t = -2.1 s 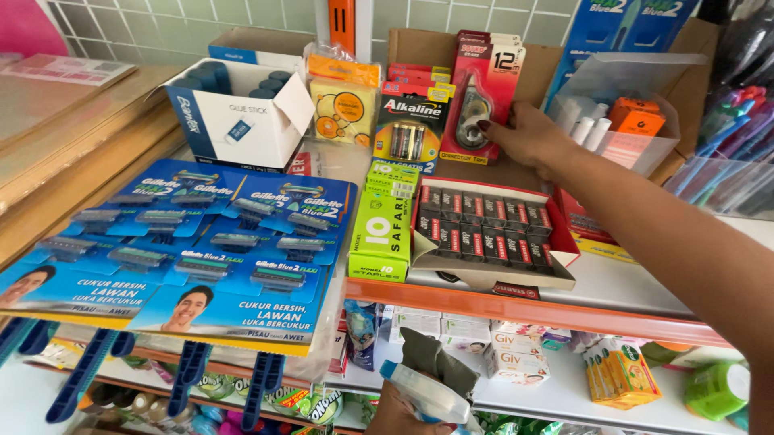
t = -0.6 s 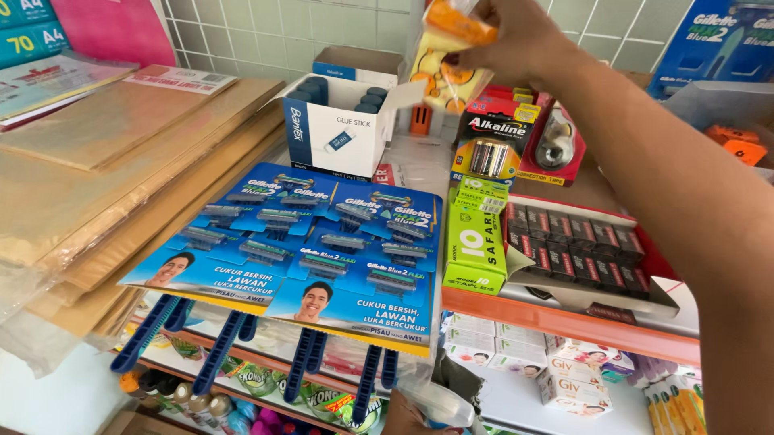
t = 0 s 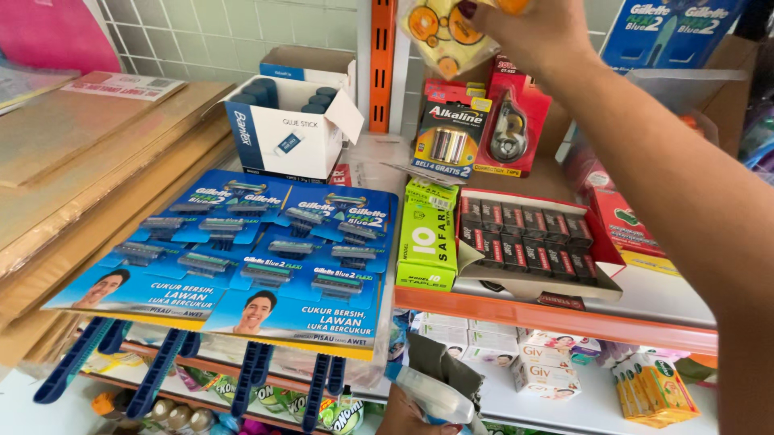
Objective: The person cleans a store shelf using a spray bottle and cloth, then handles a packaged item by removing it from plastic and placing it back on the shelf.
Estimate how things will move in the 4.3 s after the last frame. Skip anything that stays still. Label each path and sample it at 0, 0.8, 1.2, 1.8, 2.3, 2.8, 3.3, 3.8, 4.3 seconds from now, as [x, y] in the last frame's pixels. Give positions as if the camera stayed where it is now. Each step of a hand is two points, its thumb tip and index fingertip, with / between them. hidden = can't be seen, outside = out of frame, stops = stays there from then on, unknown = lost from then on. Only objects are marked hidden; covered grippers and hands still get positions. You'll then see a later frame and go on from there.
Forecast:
yellow sticky note packs with orange headers: [453, 27] [582, 129] [582, 130] [631, 93] outside outside outside outside outside
clear plastic bag: [452, 29] [580, 126] [581, 126] [629, 90] outside outside outside outside outside
blue spray bottle: [438, 411] [457, 415] [454, 412] [463, 417] outside outside outside outside outside
dark gray-green cloth: [441, 365] [459, 367] [459, 364] [462, 365] [505, 411] [545, 426] outside outside outside
left hand: [455, 417]/[447, 360] [473, 425]/[468, 369] [471, 425]/[468, 371] [470, 431]/[470, 376] outside outside outside outside outside
right hand: [472, 17]/[492, 1] [571, 113]/[623, 45] [578, 118]/[611, 72] [646, 101]/[692, 37] outside outside outside outside outside

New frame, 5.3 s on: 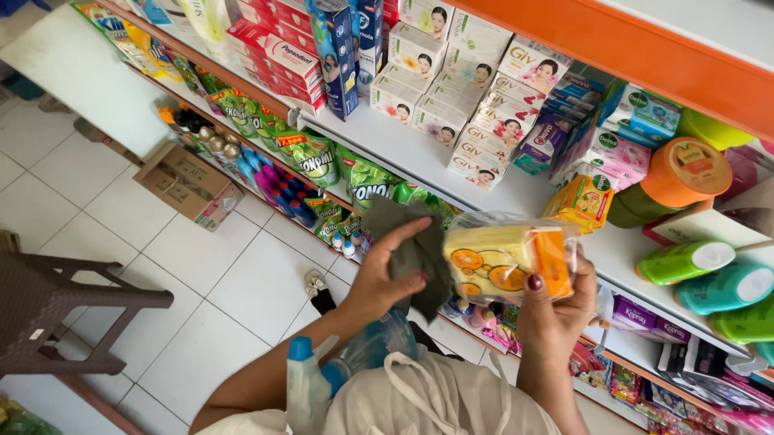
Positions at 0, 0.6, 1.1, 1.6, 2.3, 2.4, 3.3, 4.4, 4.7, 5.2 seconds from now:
yellow sticky note packs with orange headers: [508, 262] [473, 310] [509, 312] [510, 306] [501, 307] [498, 308] [622, 320] [575, 305] [543, 300] [526, 296]
clear plastic bag: [510, 255] [503, 306] [552, 307] [552, 305] [557, 313] [552, 310] [551, 305] [543, 360] [559, 366] [556, 354]
blue spray bottle: [345, 362] [360, 359] [400, 345] [400, 343] [385, 362] [384, 366] [401, 364] [388, 373] [388, 381] [381, 384]
dark gray-green cloth: [411, 251] [424, 246] [470, 247] [477, 241] [448, 246] [444, 247] [475, 254] [480, 271] [479, 271] [462, 265]
left hand: [428, 283]/[427, 230] [462, 292]/[458, 277] [497, 294]/[488, 281] [507, 298]/[493, 275] [490, 303]/[473, 273] [487, 305]/[471, 273] [510, 311]/[495, 280] [505, 340]/[512, 306] [511, 343]/[520, 311] [494, 323]/[502, 298]
right hand: [532, 277]/[555, 253] [564, 292]/[581, 285] [640, 331]/[645, 316] [623, 352]/[627, 346] [575, 343]/[558, 305] [565, 336]/[550, 302] [675, 316]/[664, 309] [637, 272]/[636, 273] [576, 255]/[573, 259] [577, 256]/[558, 245]

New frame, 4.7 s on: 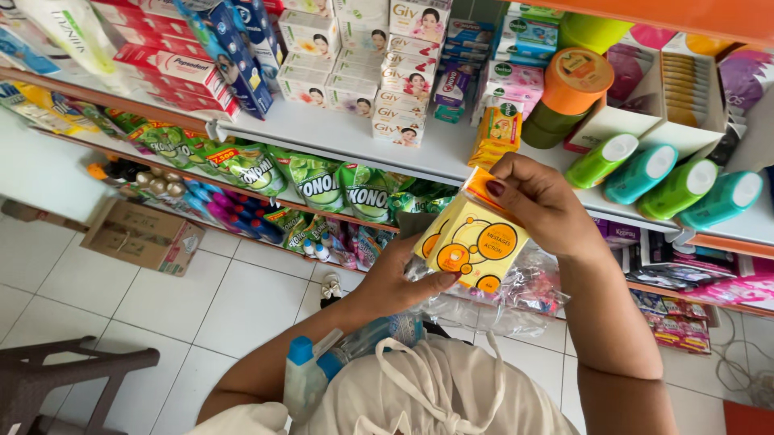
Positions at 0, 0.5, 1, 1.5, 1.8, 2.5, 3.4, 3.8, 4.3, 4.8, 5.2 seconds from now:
yellow sticky note packs with orange headers: [475, 236] [459, 236] [437, 214] [434, 205] [475, 173] [581, 171] [521, 184] [506, 198] [550, 203] [456, 246] [441, 232]
clear plastic bag: [502, 290] [497, 280] [472, 263] [455, 264] [448, 250] [462, 222] [441, 221] [439, 222] [484, 252] [449, 297] [445, 275]
blue spray bottle: [353, 350] [348, 356] [354, 352] [352, 350] [344, 349] [361, 333] [362, 333] [367, 337] [359, 346] [344, 355] [344, 357]
dark gray-green cloth: [412, 226] [397, 225] [379, 218] [370, 217] [369, 214] [371, 202] [366, 205] [381, 215] [401, 229] [394, 219] [374, 209]
left hand: [455, 282]/[459, 253] [437, 269]/[441, 246] [428, 249]/[429, 227] [427, 249]/[425, 226] [415, 248]/[407, 214] [381, 223]/[400, 208] [394, 215]/[405, 211] [389, 216]/[401, 209] [430, 260]/[437, 227] [416, 241]/[426, 243] [379, 228]/[390, 251]
right hand: [493, 188]/[492, 191] [490, 186]/[474, 182] [462, 229]/[481, 171] [455, 224]/[460, 186] [501, 190]/[503, 150] [603, 187]/[610, 158] [543, 196]/[539, 156] [534, 213]/[549, 132] [560, 210]/[562, 142] [463, 226]/[442, 198] [491, 217]/[488, 182]

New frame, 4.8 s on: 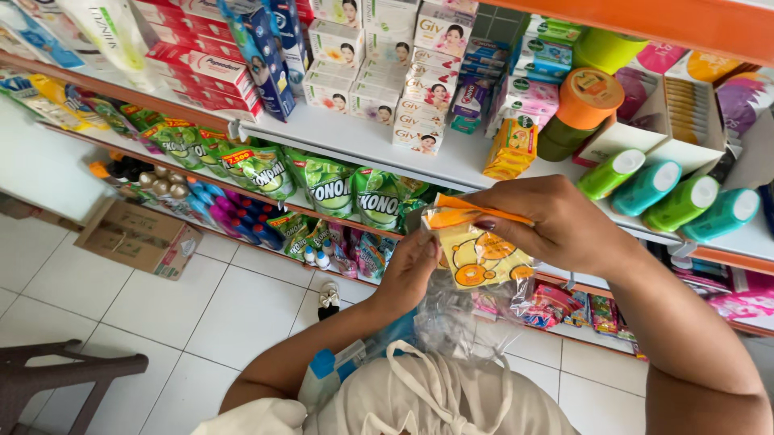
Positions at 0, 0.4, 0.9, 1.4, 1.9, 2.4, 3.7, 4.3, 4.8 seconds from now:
yellow sticky note packs with orange headers: [481, 244] [464, 233] [488, 225] [450, 253] [435, 247] [473, 240] [441, 233] [467, 261] [461, 245]
clear plastic bag: [469, 296] [463, 277] [503, 232] [462, 239] [441, 229] [473, 217] [421, 212] [439, 232] [426, 225]
blue spray bottle: [363, 353] [360, 358] [372, 345] [374, 349] [379, 340] [377, 347] [380, 344] [386, 341] [385, 335]
dark gray-green cloth: [415, 222] [393, 214] [408, 225] [377, 216] [372, 210] [389, 224] [379, 202] hidden hidden
left hand: [435, 244]/[444, 247] [398, 232]/[407, 255] [425, 242]/[441, 216] [417, 239]/[423, 237] [399, 224]/[408, 246] [432, 237]/[436, 220] [375, 225]/[406, 218] [457, 254]/[455, 227] [455, 253]/[439, 218]
right hand: [488, 226]/[469, 199] [511, 220]/[510, 188] [558, 175]/[565, 161] [518, 185]/[518, 164] [472, 232]/[460, 207] [491, 211]/[495, 206] [543, 204]/[523, 182] [509, 213]/[492, 209] [500, 194]/[489, 207]

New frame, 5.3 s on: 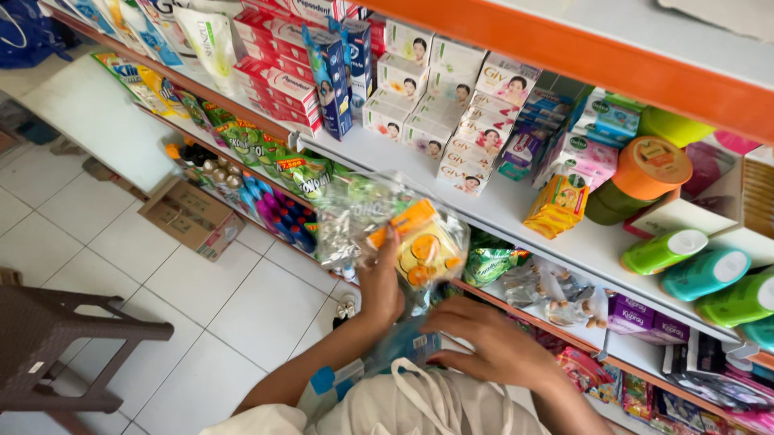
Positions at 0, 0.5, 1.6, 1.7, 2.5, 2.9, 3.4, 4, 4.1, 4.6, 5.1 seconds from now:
yellow sticky note packs with orange headers: [418, 244] [379, 230] [318, 199] [318, 199] [324, 169] [388, 194] [418, 227] [427, 235] [421, 236] [401, 215] [391, 226]
clear plastic bag: [389, 230] [349, 218] [307, 179] [310, 178] [339, 166] [413, 188] [447, 225] [457, 234] [452, 240] [431, 213] [399, 216]
blue spray bottle: [385, 356] [374, 351] [420, 137] [412, 136] stops
dark gray-green cloth: hidden [395, 281] [283, 234] [285, 234] [299, 190] [359, 203] [372, 219] [381, 244] [378, 262] [373, 170] [366, 244]
left hand: [390, 236]/[399, 232] [347, 224]/[356, 219] [292, 171]/[300, 169] [294, 167]/[305, 169] [299, 158]/[332, 156] [360, 184]/[387, 185] [378, 186]/[408, 196] [400, 214]/[417, 211] [398, 210]/[416, 208] [371, 194]/[395, 196] [382, 196]/[402, 202]
right hand: [434, 354]/[429, 326] [412, 358]/[388, 321] [405, 162]/[437, 143] [402, 161]/[437, 142] [373, 159]/[366, 146] [440, 168]/[443, 167] [490, 218]/[498, 213] [497, 212]/[519, 196] [492, 208]/[514, 188] [488, 218]/[501, 198] [391, 209]/[394, 175]

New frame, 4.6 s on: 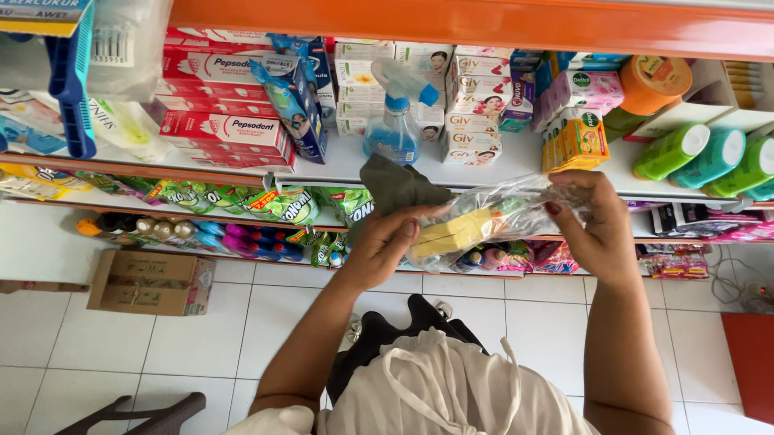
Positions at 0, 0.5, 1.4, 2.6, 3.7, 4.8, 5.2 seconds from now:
yellow sticky note packs with orange headers: [456, 233] [456, 252] [454, 247] [482, 227] [455, 244] [438, 234] [453, 212]
clear plastic bag: [490, 220] [458, 238] [480, 243] [475, 216] [477, 226] [472, 215] [485, 211]
dark gray-green cloth: [397, 193] [418, 271] [416, 269] [378, 201] [403, 214] [397, 194] [389, 197]
left hand: [411, 224]/[433, 212] [410, 212]/[432, 208] [423, 226]/[416, 203] [445, 264]/[429, 195] [425, 214]/[422, 233] [406, 192]/[436, 197] [399, 197]/[417, 202]
right hand: [555, 203]/[565, 178] [469, 248]/[462, 212] [492, 208]/[490, 184] [519, 205]/[529, 203] [519, 193]/[504, 191] [449, 233]/[443, 199] [463, 206]/[461, 186]

